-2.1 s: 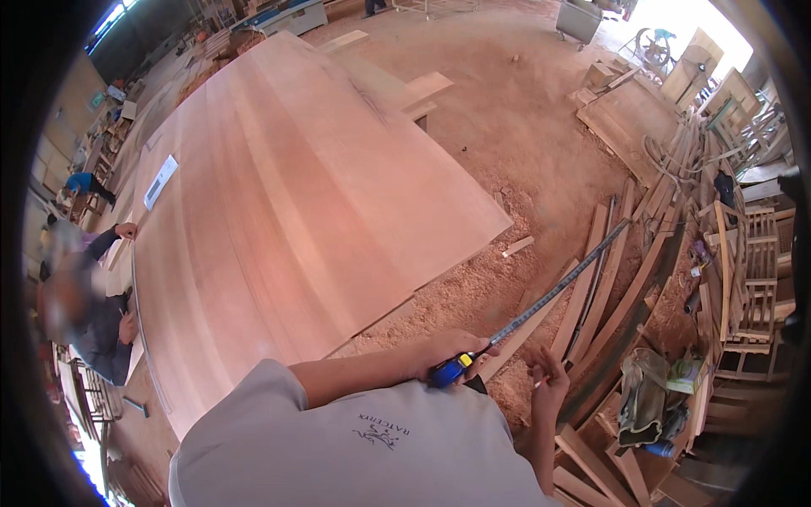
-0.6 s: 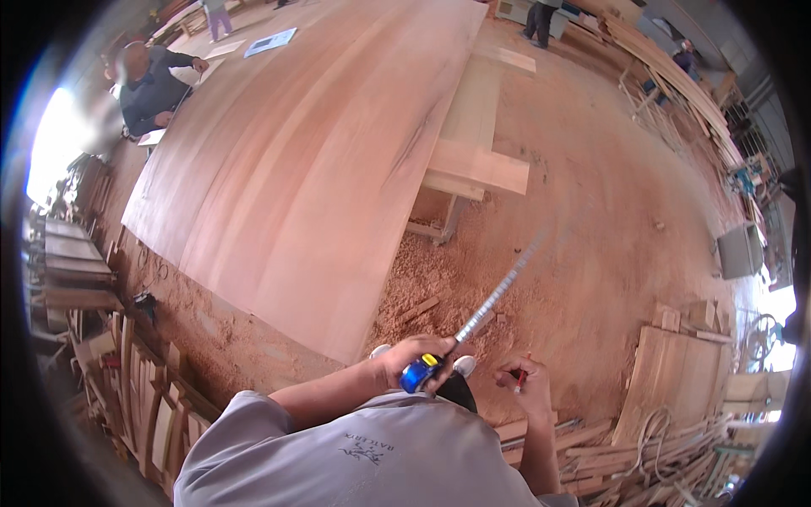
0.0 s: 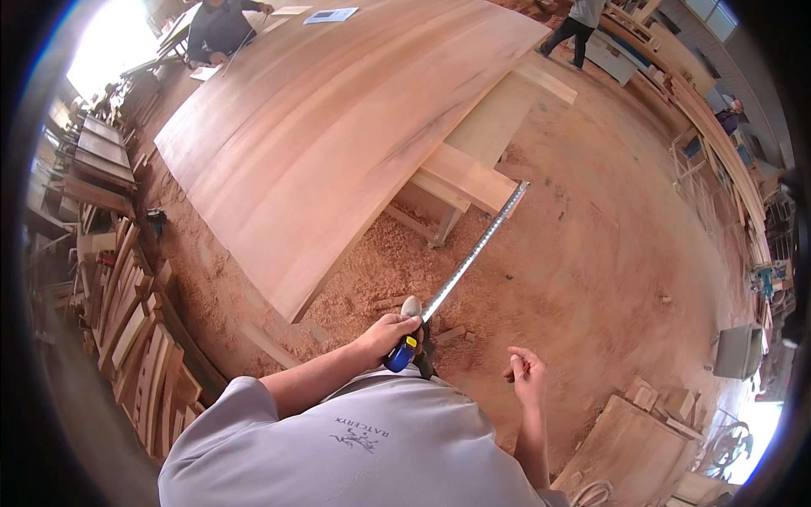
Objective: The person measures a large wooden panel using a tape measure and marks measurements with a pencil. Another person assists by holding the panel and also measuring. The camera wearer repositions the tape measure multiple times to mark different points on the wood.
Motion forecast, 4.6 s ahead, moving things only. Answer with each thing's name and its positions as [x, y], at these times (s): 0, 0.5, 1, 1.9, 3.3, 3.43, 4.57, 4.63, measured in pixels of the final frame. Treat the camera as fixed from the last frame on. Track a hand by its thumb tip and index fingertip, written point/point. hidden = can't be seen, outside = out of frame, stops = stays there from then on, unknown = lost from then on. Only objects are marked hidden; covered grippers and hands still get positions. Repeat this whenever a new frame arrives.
blue and yellow tape measure: [403, 352] [438, 280] [427, 257] [501, 244] [464, 246] [463, 257] [324, 304] [325, 305]
red pencil: [498, 333] [530, 273] [553, 224] [525, 159] hidden hidden hidden hidden
left hand: [419, 317]/[422, 336] [448, 250]/[450, 267] [428, 226]/[433, 243] [486, 218]/[491, 231] [456, 218]/[459, 229] [452, 230]/[456, 242] [329, 276]/[329, 287] [328, 275]/[327, 286]
right hand: [515, 357]/[510, 353] [548, 292]/[544, 291] [537, 216]/[532, 219] [511, 163]/[510, 169] [494, 139]/[492, 145] [475, 139]/[478, 147] [435, 152]/[440, 155] [433, 151]/[439, 154]

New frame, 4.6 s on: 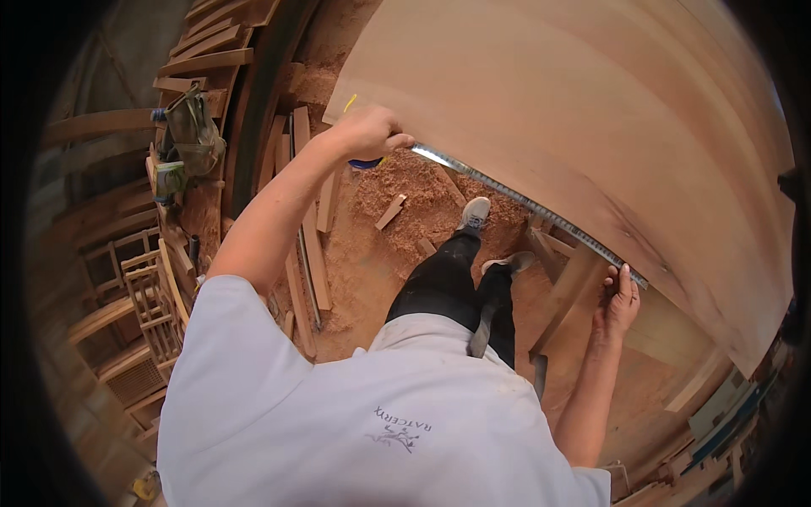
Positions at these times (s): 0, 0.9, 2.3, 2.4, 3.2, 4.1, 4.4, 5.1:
blue and yellow tape measure: [366, 155] [422, 176] [478, 181] [481, 181] [491, 182] [484, 186] [486, 185] [482, 190]
red pencil: hidden hidden [643, 294] [642, 294] [641, 293] [630, 282] [629, 279] [628, 271]
left hand: [412, 141]/[401, 142] [446, 159]/[427, 158] [449, 155]/[424, 162] [449, 155]/[424, 162] [446, 152]/[421, 161] [438, 148]/[415, 157] [434, 142]/[412, 151] [432, 138]/[412, 149]
right hand: [629, 266]/[624, 274] [645, 272]/[635, 281] [647, 267]/[636, 277] [647, 268]/[636, 277] [646, 267]/[636, 277] [639, 261]/[630, 272] stops

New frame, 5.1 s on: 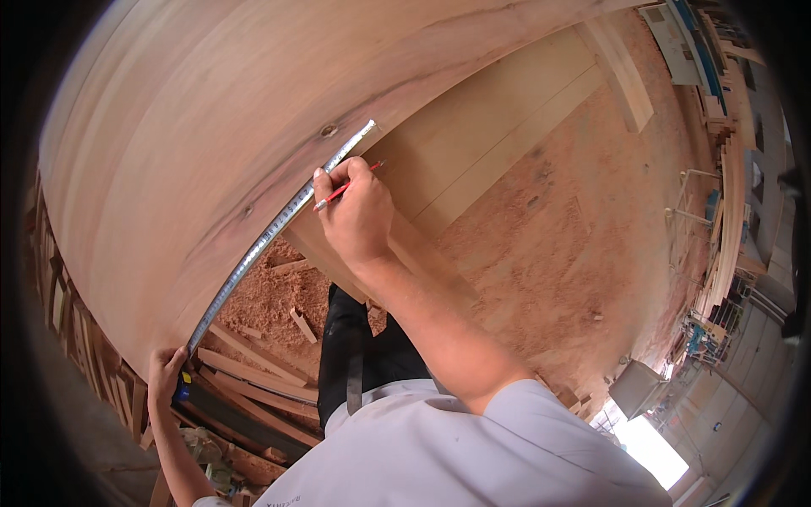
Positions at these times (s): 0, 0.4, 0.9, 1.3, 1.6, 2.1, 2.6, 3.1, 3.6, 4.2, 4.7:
red pencil: [340, 191] [345, 188] [346, 189] [345, 190] [340, 191] [329, 194] [330, 193] [357, 189] [366, 186] [361, 190] [360, 191]
right hand: [318, 170]/[336, 184] [321, 171]/[338, 181] [321, 171]/[338, 183] [322, 170]/[337, 181] [319, 173]/[335, 182] [311, 175]/[328, 182] [313, 174]/[330, 181] [327, 170]/[342, 184] stops

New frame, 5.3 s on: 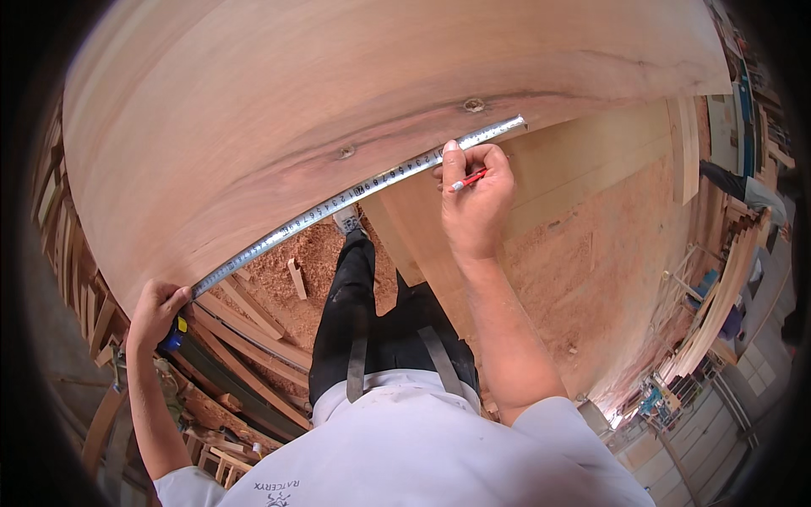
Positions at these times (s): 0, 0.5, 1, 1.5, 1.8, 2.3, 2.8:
blue and yellow tape measure: [174, 332] [174, 336] [178, 347] [175, 339] [185, 336] [196, 331] [200, 329]
left hand: [188, 288]/[188, 312] [190, 291]/[188, 315] [190, 304]/[192, 317] [177, 306]/[172, 317] stops
right hand: [449, 143]/[458, 165] [446, 145]/[457, 166] [484, 132]/[488, 147] [509, 124]/[511, 141] stops

